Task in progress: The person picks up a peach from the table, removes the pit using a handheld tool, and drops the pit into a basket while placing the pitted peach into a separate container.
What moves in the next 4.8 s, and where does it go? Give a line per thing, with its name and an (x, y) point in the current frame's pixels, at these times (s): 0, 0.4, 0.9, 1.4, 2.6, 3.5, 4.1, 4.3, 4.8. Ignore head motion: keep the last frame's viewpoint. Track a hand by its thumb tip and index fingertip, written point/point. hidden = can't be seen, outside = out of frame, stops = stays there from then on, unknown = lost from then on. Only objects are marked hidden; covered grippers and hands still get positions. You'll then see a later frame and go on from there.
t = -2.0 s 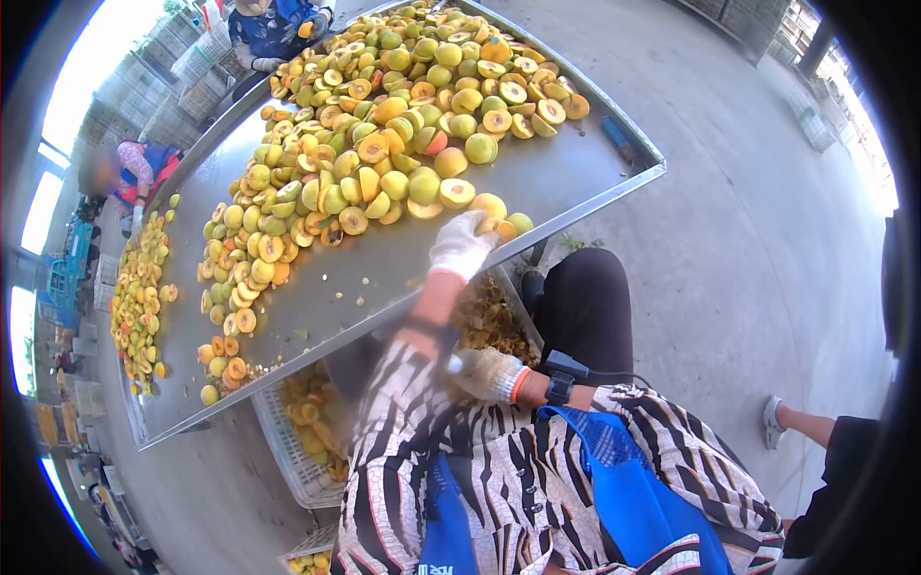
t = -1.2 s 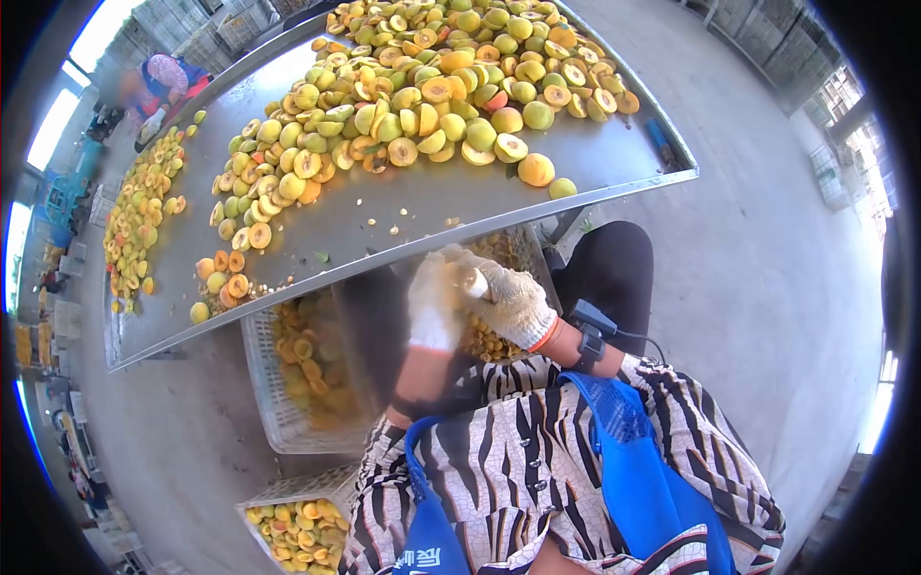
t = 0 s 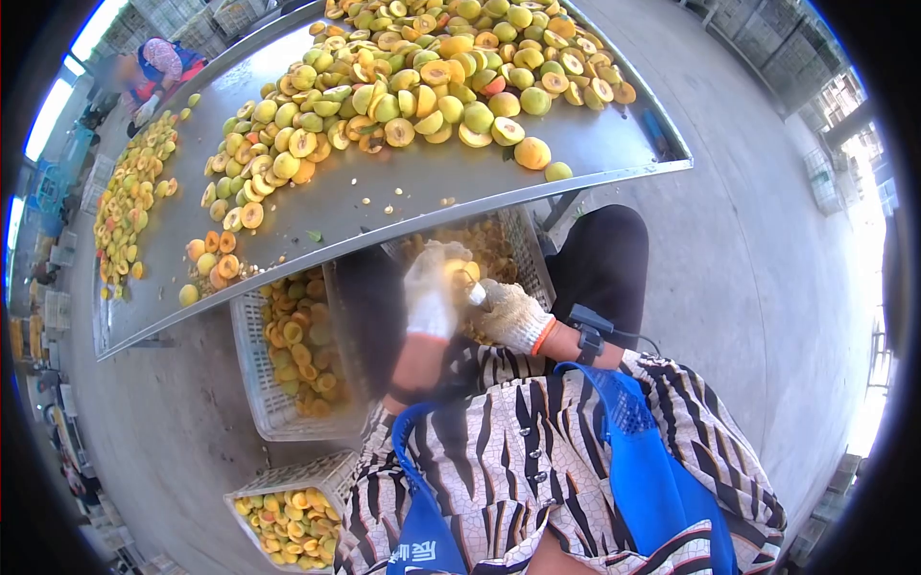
metal pitting tool: (475, 293) (478, 300) (476, 298) (472, 312) (476, 293) (485, 251) (485, 277) (483, 283) (483, 293)
large yellow-orange peach half: (532, 152) (532, 152) (532, 152) (532, 152) (540, 157) (447, 249) (467, 258) (470, 262) (476, 271)
left hand: (435, 245)/(451, 250) (446, 248)/(463, 259) (451, 250)/(471, 254) (459, 260)/(477, 273) (560, 157)/(560, 134) (426, 212)/(451, 211) (444, 230)/(461, 231) (455, 233)/(471, 236) (462, 242)/(476, 246)
right hand: (475, 312)/(471, 302) (484, 318)/(482, 310) (466, 322)/(463, 319) (471, 345)/(484, 354) (475, 308)/(474, 310) (474, 274)/(481, 253) (477, 305)/(474, 291) (478, 306)/(474, 306) (476, 318)/(480, 323)

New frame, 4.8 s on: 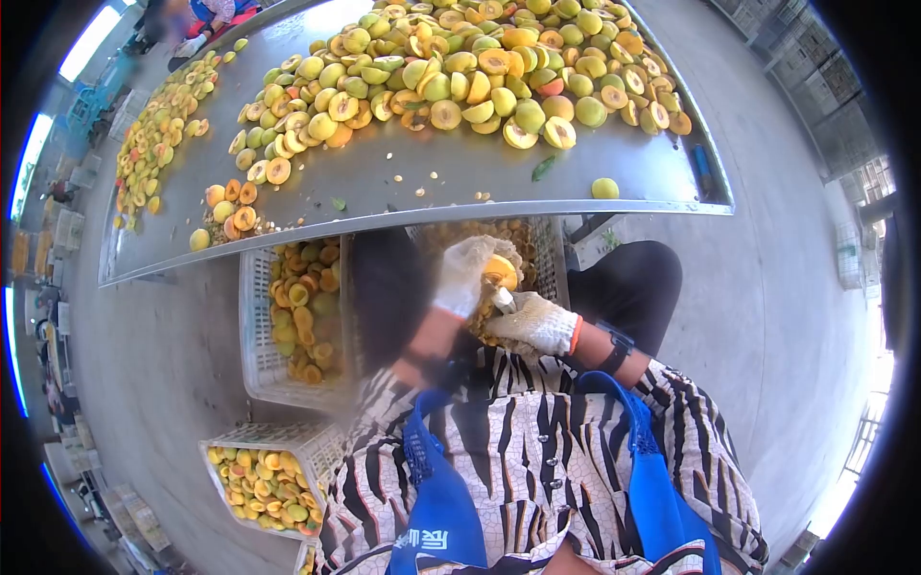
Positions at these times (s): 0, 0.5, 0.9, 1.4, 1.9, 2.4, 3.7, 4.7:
metal pitting tool: (502, 299) (521, 272) (518, 274) (531, 270) (545, 265) (521, 217) (518, 252) (502, 272)
large yellow-orange peach half: (498, 272) (469, 251) hidden hidden hidden hidden hidden hidden
small green peach half: (604, 188) (604, 188) (604, 188) (607, 184) (502, 172) (485, 208) (489, 237) (471, 241)
left hand: (492, 243)/(505, 249) (466, 232)/(469, 228) (431, 175)/(411, 149) (622, 191)/(620, 189) (514, 175)/(507, 156) (468, 171)/(492, 177) (482, 198)/(497, 201) (448, 196)/(478, 205)
right hand: (491, 324)/(493, 328) (521, 298)/(516, 303) (502, 300)/(505, 306) (487, 323)/(483, 316) (526, 283)/(528, 282) (519, 233)/(523, 210) (505, 278)/(499, 269) (500, 298)/(495, 286)

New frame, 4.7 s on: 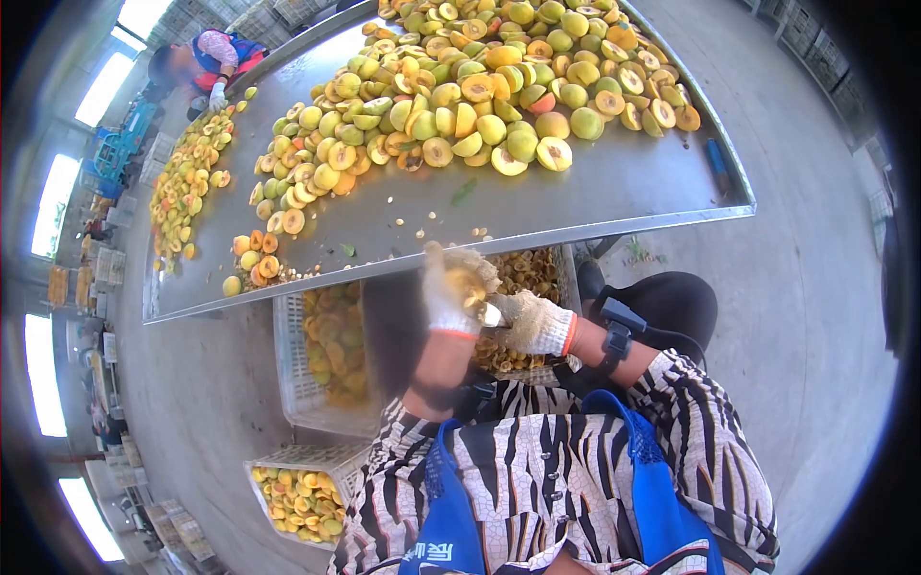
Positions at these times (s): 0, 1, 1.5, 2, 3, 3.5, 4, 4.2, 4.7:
metal pitting tool: (489, 313) (494, 319) (488, 304) (497, 320) (505, 296) (522, 272) (506, 274) (501, 282) (500, 288)
small green peach half: (462, 283) (466, 294) (465, 286) (476, 302) hidden hidden hidden hidden hidden
yellow-green peach half: (521, 145) (521, 145) (521, 145) (521, 145) (521, 145) (508, 152) (476, 258) (479, 265) (484, 268)
left hand: (432, 245)/(460, 251) (443, 251)/(466, 260) (432, 251)/(472, 261) (447, 256)/(468, 259) (508, 159)/(500, 131) (522, 155)/(511, 132) (452, 229)/(478, 228) (461, 237)/(480, 238) (462, 240)/(483, 243)
right hand: (487, 340)/(485, 327) (491, 350)/(483, 338) (477, 329)/(478, 320) (501, 355)/(503, 356) (509, 308)/(511, 307) (521, 289)/(521, 283) (504, 289)/(504, 279) (503, 293)/(500, 289) (498, 308)/(504, 288)

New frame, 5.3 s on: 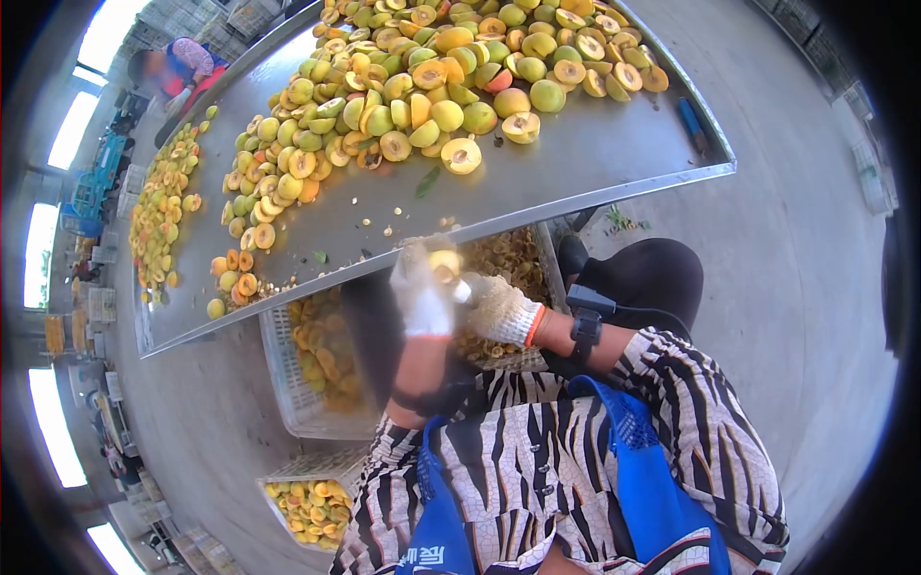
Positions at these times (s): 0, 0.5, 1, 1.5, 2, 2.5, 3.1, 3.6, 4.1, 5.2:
metal pitting tool: (460, 290) (462, 288) (464, 280) (464, 287) (462, 292) (460, 304) (403, 349) (440, 310) (455, 266) (436, 290)
yellow-green peach half: (443, 266) (435, 266) (441, 273) (446, 270) (446, 269) (448, 278) (423, 297) hidden hidden hidden
dark orange peach half: (368, 158) (368, 158) (368, 158) (368, 158) (368, 158) (368, 158) (368, 158) (368, 158) (358, 148) (404, 255)
left hand: (410, 242)/(438, 243) (400, 245)/(427, 245) (405, 243)/(437, 243) (413, 243)/(441, 246) (423, 236)/(445, 248) (431, 243)/(447, 250) (398, 269)/(414, 272) (250, 313)/(239, 313) (363, 146)/(333, 148) (357, 250)/(372, 239)
right hand: (459, 306)/(454, 292) (465, 302)/(462, 291) (469, 296)/(467, 283) (467, 301)/(464, 292) (462, 324)/(458, 321) (462, 339)/(456, 334) (407, 360)/(398, 367) (426, 336)/(440, 333) (435, 294)/(443, 296) (418, 313)/(435, 296)

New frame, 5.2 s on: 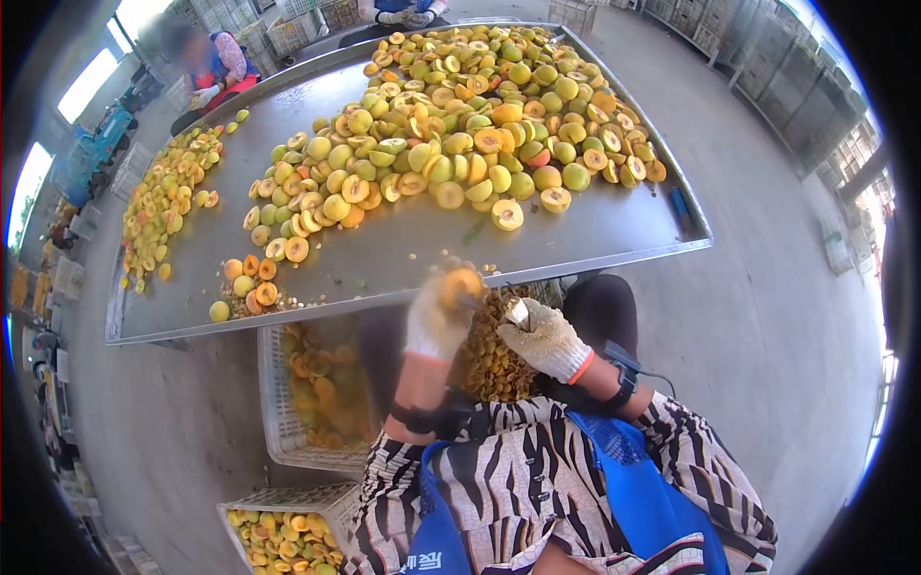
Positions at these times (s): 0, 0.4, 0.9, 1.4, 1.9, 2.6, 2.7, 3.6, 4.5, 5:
metal pitting tool: (515, 310) (519, 296) (493, 323) (498, 338) (496, 345) (510, 331) (516, 323) (494, 100) (497, 191) (503, 310)
dark orange peach half: (460, 287) (465, 304) (475, 310) (483, 322) (487, 330) (390, 311) hidden hidden hidden hidden
bunch of peach halves: (482, 137) (482, 137) (482, 137) (482, 137) (482, 137) (482, 137) (482, 137) (483, 150) (475, 218) (493, 231)
large orange peach half: hidden hidden hidden hidden hidden hidden hidden hidden (457, 247) (454, 300)
left hand: (437, 272)/(454, 264) (444, 280)/(462, 277) (447, 280)/(476, 282) (457, 285)/(485, 292) (475, 287)/(494, 298) (378, 280)/(388, 283) (334, 277)/(333, 274) (461, 146)/(444, 134) (432, 234)/(461, 229) (433, 286)/(445, 268)
right hand: (499, 327)/(510, 316) (509, 310)/(519, 295) (483, 342)/(488, 330) (488, 356)/(489, 353) (491, 364)/(495, 359) (508, 354)/(509, 354) (512, 346)/(517, 348) (490, 106)/(501, 108) (476, 204)/(484, 172) (488, 328)/(502, 303)

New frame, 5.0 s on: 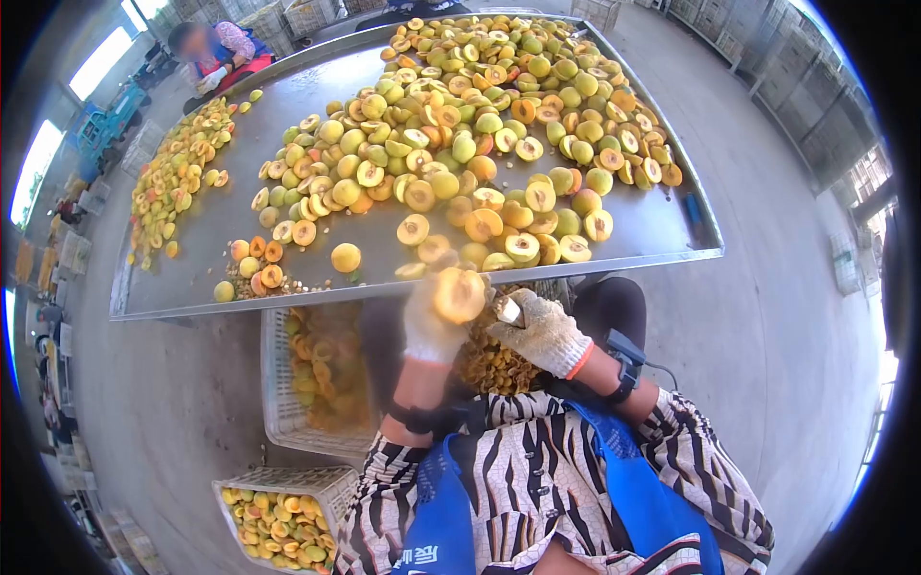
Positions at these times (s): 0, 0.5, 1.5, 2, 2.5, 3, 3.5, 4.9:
metal pitting tool: (508, 309) (508, 302) (505, 317) (505, 327) (506, 344) (514, 349) (509, 343) (477, 311)
large orange peach half: (459, 295) (482, 310) (498, 298) (500, 304) (507, 321) (519, 330) (470, 301) hidden
pale yellow peach half: hidden (444, 267) (444, 267) (444, 267) (444, 267) (444, 267) (444, 267) (452, 304)
left hand: (439, 280)/(452, 261) (483, 292)/(484, 274) (480, 281)/(482, 273) (491, 283)/(499, 281) (513, 307)/(519, 301) (526, 318)/(533, 313) (459, 278)/(464, 267) (425, 273)/(452, 275)
right hand: (491, 326)/(508, 301) (495, 312)/(498, 285) (499, 341)/(511, 326) (497, 347)/(495, 345) (497, 367)/(504, 370) (507, 376)/(511, 378) (499, 361)/(505, 351) (483, 323)/(488, 319)

